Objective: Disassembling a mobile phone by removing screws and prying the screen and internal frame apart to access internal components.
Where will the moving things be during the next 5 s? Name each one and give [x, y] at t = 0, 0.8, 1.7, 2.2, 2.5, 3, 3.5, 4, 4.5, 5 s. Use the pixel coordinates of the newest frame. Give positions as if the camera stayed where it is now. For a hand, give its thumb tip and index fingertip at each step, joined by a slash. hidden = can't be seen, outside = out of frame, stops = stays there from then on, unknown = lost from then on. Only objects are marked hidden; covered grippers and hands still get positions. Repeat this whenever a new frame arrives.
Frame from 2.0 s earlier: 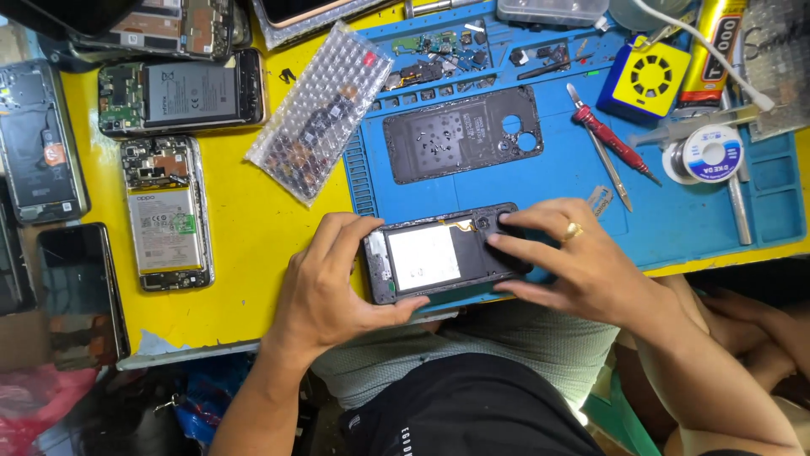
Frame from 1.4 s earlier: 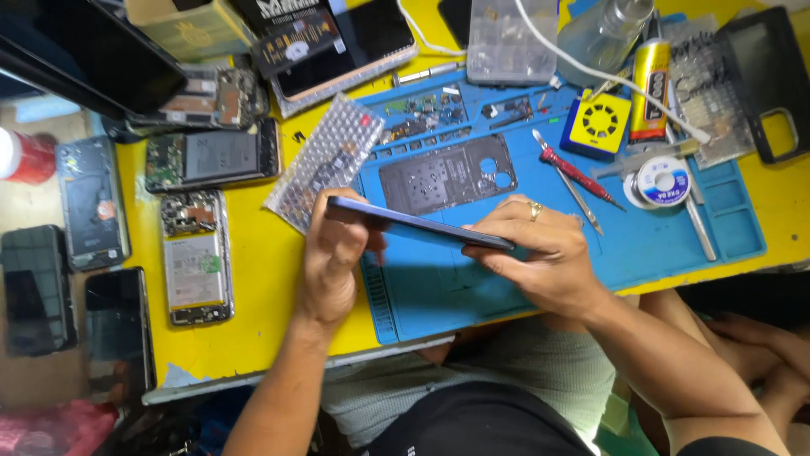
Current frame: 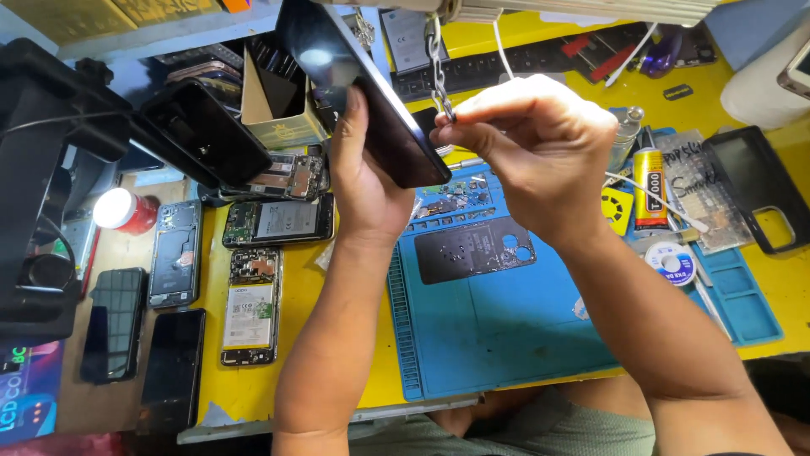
dark phone without back cover: [362, 89] [367, 96] [365, 95] [363, 95] [363, 100] [409, 250] [451, 288] [444, 287] [440, 286] [435, 277]
left hand: [351, 96]/[374, 78] [358, 95]/[360, 59] [357, 95]/[366, 67] [357, 96]/[357, 62] [362, 108]/[361, 72] [430, 269]/[406, 246] [465, 301]/[447, 293] [456, 299]/[442, 285] [452, 291]/[437, 276] [445, 283]/[432, 262]
right hand: [442, 128]/[461, 115] [452, 137]/[476, 123] [447, 140]/[469, 131] [448, 139]/[477, 143] [451, 148]/[476, 135] [476, 284]/[469, 279] [497, 328]/[498, 327] [491, 331]/[488, 324] [499, 329]/[497, 324] [497, 323]/[493, 315]

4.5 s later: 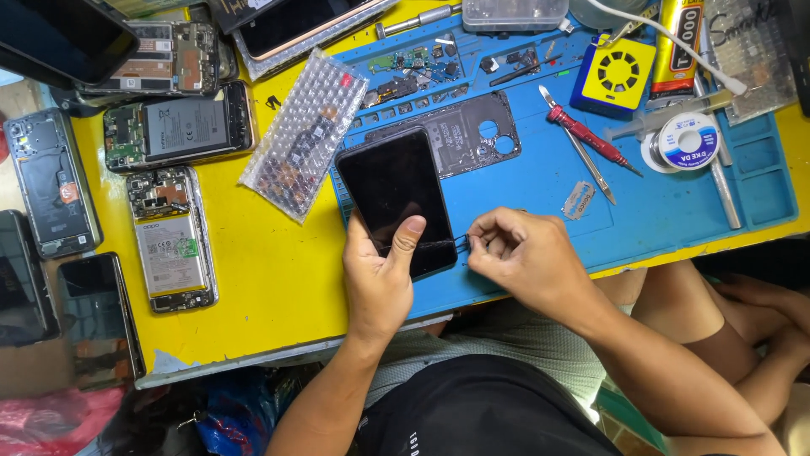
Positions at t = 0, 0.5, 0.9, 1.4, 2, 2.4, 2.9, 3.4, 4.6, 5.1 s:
dark phone without back cover: [397, 205] [390, 193] [346, 195] [382, 217] [392, 224] [391, 221] [423, 224] [435, 233] [448, 222] [415, 214]
SIM card tray: [463, 242] [458, 243] [438, 165] stops
left hand: [413, 212]/[393, 191] [404, 200]/[386, 172] [354, 206]/[337, 174] [397, 209]/[386, 203] [412, 223]/[403, 216] [409, 216]/[404, 208] [446, 229]/[430, 205] [455, 236]/[439, 201] [493, 228]/[421, 163] [456, 207]/[385, 161]
right hand: [475, 247]/[472, 241] [473, 241]/[467, 231] [453, 163]/[448, 152] [461, 270]/[451, 264] [467, 272]/[452, 263] [462, 266]/[452, 260] [474, 232]/[472, 214] [483, 201]/[472, 169] [501, 209]/[498, 195] [512, 176]/[504, 166]

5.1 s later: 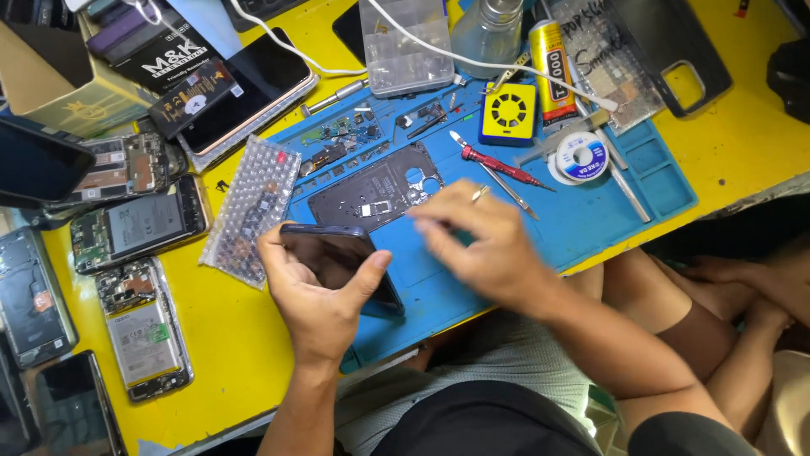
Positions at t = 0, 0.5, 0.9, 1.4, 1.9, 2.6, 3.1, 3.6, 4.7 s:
dark phone without back cover: [344, 266] [345, 275] [338, 299] [365, 313] [372, 313] [371, 309] [377, 314] [353, 302] [343, 322]
thin metal pry tool: [494, 175] [497, 177] [488, 236] [549, 243] [573, 298] [549, 367] [580, 330] [560, 310] [475, 389]
left hand: [379, 253]/[310, 225] [333, 278]/[299, 262] [349, 311]/[317, 299] [404, 316]/[369, 305] [417, 316]/[378, 303] [416, 304]/[377, 304] [422, 310]/[379, 311] [397, 303]/[358, 302] [382, 312]/[351, 320]
right hand: [421, 218]/[411, 212] [516, 181]/[522, 187] [485, 238]/[485, 236] [469, 263]/[476, 252] [466, 315]/[472, 301] [439, 323]/[445, 319] [466, 315]/[449, 318] [455, 320]/[450, 307] [388, 343]/[400, 343]

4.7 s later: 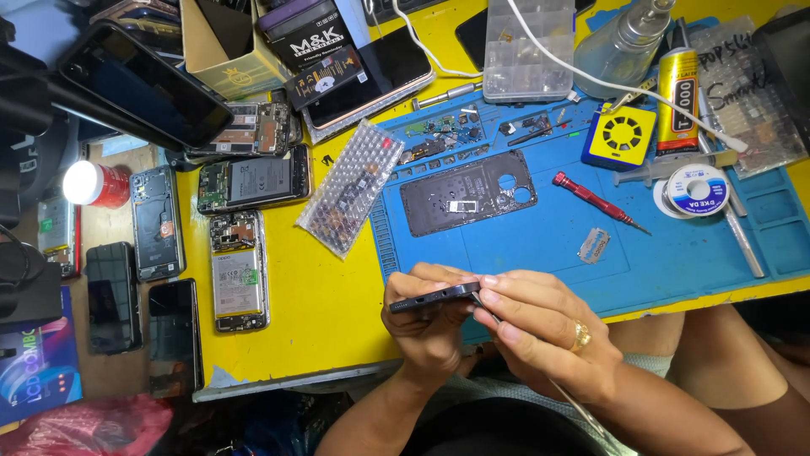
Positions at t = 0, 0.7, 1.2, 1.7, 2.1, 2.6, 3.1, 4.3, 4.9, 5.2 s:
dark phone without back cover: [437, 298] [435, 291] [441, 291] [454, 301] [462, 295] [473, 298] [483, 303] [496, 295] stops
thin metal pry tool: [559, 389] [609, 328] [616, 350] [667, 340] [666, 341] [686, 377] [691, 391] [710, 323] [709, 328] [703, 339]
left hand: [470, 298]/[441, 299] [476, 294]/[442, 292] [496, 301]/[445, 292] [504, 310]/[459, 298] [510, 303]/[463, 291] [516, 303]/[475, 293] [525, 306]/[482, 298] [537, 294]/[488, 294] stops
right hand: [476, 326]/[498, 326] [498, 310]/[516, 300] [532, 332]/[547, 320] [538, 327]/[560, 314] [546, 320]/[556, 309] [542, 321]/[565, 313] [562, 328]/[566, 315] [590, 304]/[597, 301] [580, 304]/[599, 302] [583, 311]/[598, 306]

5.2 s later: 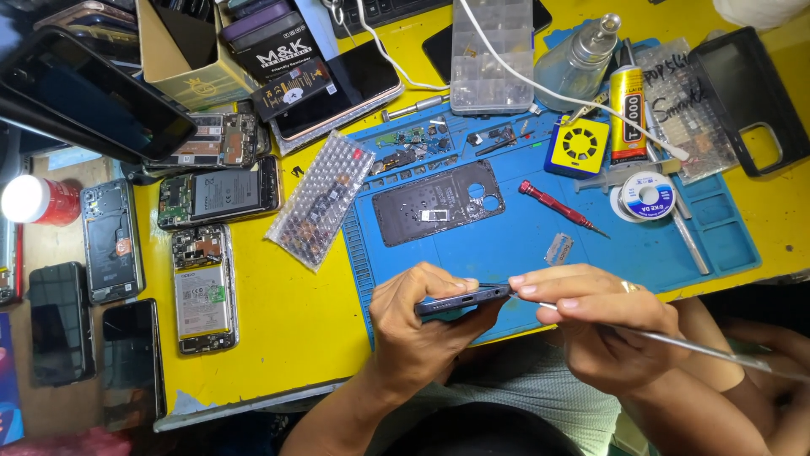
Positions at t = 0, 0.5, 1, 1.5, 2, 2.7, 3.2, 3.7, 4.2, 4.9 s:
dark phone without back cover: [463, 300] [475, 301] [463, 297] [465, 293] [460, 285] [415, 292] [369, 283] [406, 289] [420, 289] [416, 289]
red precision screwdriver: [561, 209] [561, 209] [561, 209] [561, 209] [561, 209] [561, 209] [561, 209] [545, 203] [548, 202] [513, 247]
thin metal pry tool: [658, 336] [668, 335] [598, 395] [600, 392] [659, 351] [651, 350] [628, 310] [541, 185] [534, 181] [534, 181]
left hand: [503, 298]/[462, 297] [512, 300]/[467, 302] [502, 297]/[458, 296] [501, 293]/[458, 294] [498, 288]/[451, 292] [438, 399]/[456, 323] [425, 343]/[439, 342] [451, 286]/[460, 278] [467, 318]/[464, 285] [437, 320]/[425, 270]
right hand: [551, 314]/[564, 308] [555, 298]/[567, 304] [519, 325]/[537, 326] [523, 319]/[531, 314] [525, 281]/[541, 291] [544, 335]/[559, 330] [541, 322]/[552, 302] [569, 198]/[572, 189] [542, 224]/[556, 193] [517, 268]/[532, 222]

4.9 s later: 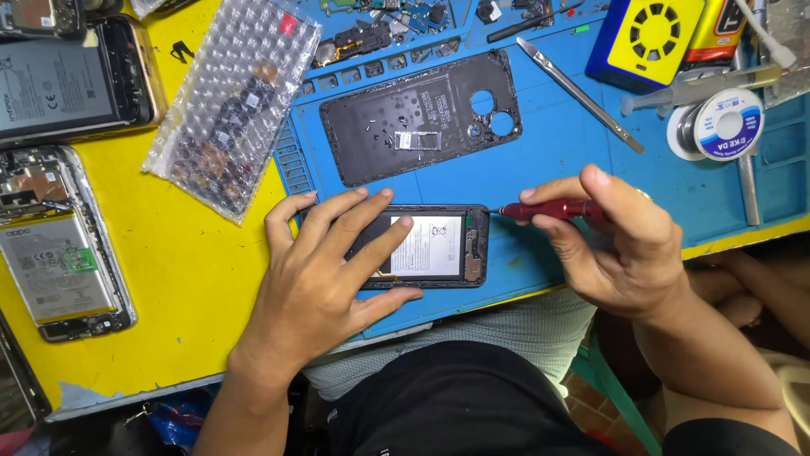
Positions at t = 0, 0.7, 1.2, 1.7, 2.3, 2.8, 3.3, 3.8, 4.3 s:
dark phone without back cover: [392, 247] [390, 245] [395, 249] [395, 249] [395, 249] [398, 250] [401, 248] stops
red precision screwdriver: [557, 209] [545, 225] [532, 242] [572, 257] [642, 283] outside outside [690, 85] [778, 81]
thin metal pry tool: [580, 95] [580, 95] [580, 95] [580, 95] [580, 95] [580, 95] [580, 95] [580, 95] [583, 76]
left hand: [422, 290]/[408, 227] [424, 288]/[406, 227] [445, 326]/[456, 328] outside [577, 431]/[562, 426] [484, 228]/[473, 230] [480, 207]/[478, 219] [426, 129]/[412, 138] [454, 310]/[481, 237]
right hand: [541, 228]/[594, 171] [539, 227]/[519, 225] [545, 250]/[531, 235] [552, 209]/[516, 211] [563, 222]/[551, 208] [578, 290]/[548, 277] [656, 248]/[671, 243] [592, 102]/[562, 67] [589, 81]/[609, 74]

